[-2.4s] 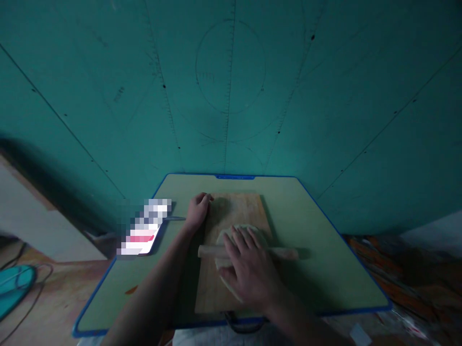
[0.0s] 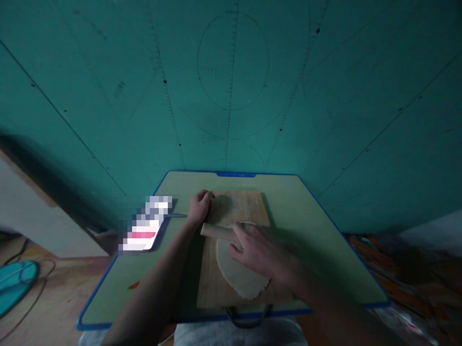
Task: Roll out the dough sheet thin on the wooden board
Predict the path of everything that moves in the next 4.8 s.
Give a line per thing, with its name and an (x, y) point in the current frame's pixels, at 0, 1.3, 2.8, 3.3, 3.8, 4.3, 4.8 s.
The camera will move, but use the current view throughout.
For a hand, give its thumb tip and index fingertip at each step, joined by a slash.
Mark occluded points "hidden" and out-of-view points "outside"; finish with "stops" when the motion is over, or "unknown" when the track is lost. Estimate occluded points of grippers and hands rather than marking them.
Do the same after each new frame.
wooden rolling pin: (247, 237) (248, 244) (246, 228) (246, 251) (244, 243) (241, 231) (241, 235)
right hand: (232, 242)/(233, 239) (224, 254)/(225, 231) (224, 218)/(229, 202) (214, 279)/(219, 239) (222, 235)/(223, 216) (213, 220)/(221, 211) (216, 228)/(224, 222)

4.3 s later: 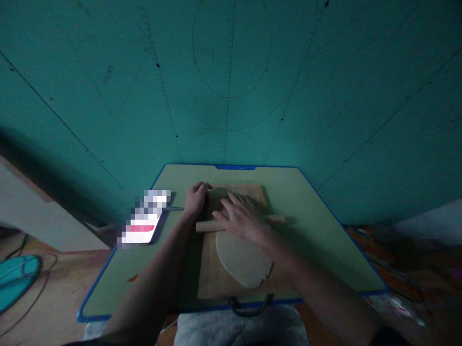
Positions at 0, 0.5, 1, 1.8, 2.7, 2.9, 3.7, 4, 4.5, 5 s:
wooden rolling pin: (241, 223) (241, 227) (240, 212) (240, 211) (246, 246) (239, 246) (243, 239) stops
left hand: (209, 185)/(211, 190) (210, 186)/(212, 190) (208, 184)/(209, 189) (211, 184)/(211, 188) (228, 200)/(231, 196) (232, 204)/(233, 203) (200, 198)/(212, 192) (241, 227)/(238, 210) (251, 236)/(234, 211) (250, 235)/(235, 222)
right hand: (213, 212)/(221, 203) (216, 220)/(224, 215) (219, 193)/(222, 197) (221, 191)/(222, 195) (234, 277)/(228, 242) (259, 262)/(251, 233) (263, 257)/(256, 232) stops

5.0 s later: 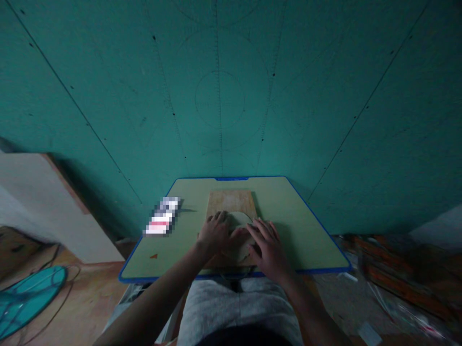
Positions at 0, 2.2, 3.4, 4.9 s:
wooden rolling pin: (235, 233) (229, 226) (237, 234) (241, 221)
left hand: (241, 229)/(231, 221) (248, 220)/(241, 220) (229, 243)/(230, 233) (237, 254)/(239, 252)
right hand: (251, 244)/(245, 226) (349, 252)/(344, 244) (258, 238)/(250, 228) (263, 231)/(259, 222)

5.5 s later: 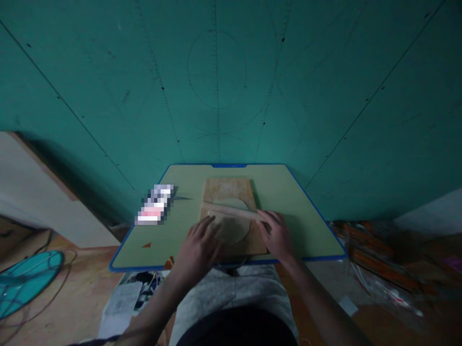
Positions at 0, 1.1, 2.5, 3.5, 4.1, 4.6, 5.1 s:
left hand: (220, 241)/(223, 225) (210, 221)/(209, 211) (209, 222)/(208, 212) (210, 223)/(213, 215) (172, 189)/(159, 187) unknown
right hand: (259, 220)/(255, 211) (272, 217)/(263, 215) (232, 228)/(231, 210) (229, 209)/(229, 199) (231, 208)/(232, 203) stops

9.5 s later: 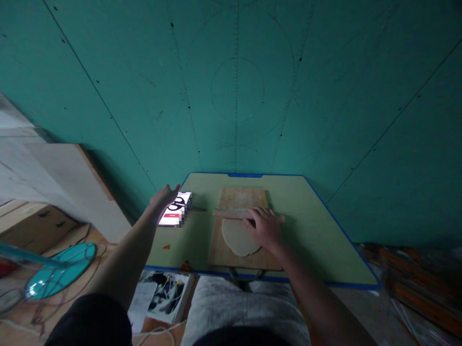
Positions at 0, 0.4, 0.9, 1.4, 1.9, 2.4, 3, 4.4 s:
wooden rolling pin: (249, 215) (249, 216) (250, 216) (250, 216) (250, 217) (250, 217) (247, 214) (247, 230)
left hand: (180, 185)/(172, 189) (201, 191)/(202, 190) (173, 211)/(172, 206) (172, 207)/(171, 205) (171, 207)/(170, 203) (182, 203)/(180, 196) (242, 217)/(240, 206) (205, 219)/(205, 221)
right hand: (246, 219)/(246, 214) (247, 219)/(246, 213) (248, 219)/(246, 213) (248, 219)/(247, 214) (248, 220)/(247, 213) (248, 220)/(246, 213) (259, 216)/(255, 205) (274, 242)/(263, 235)

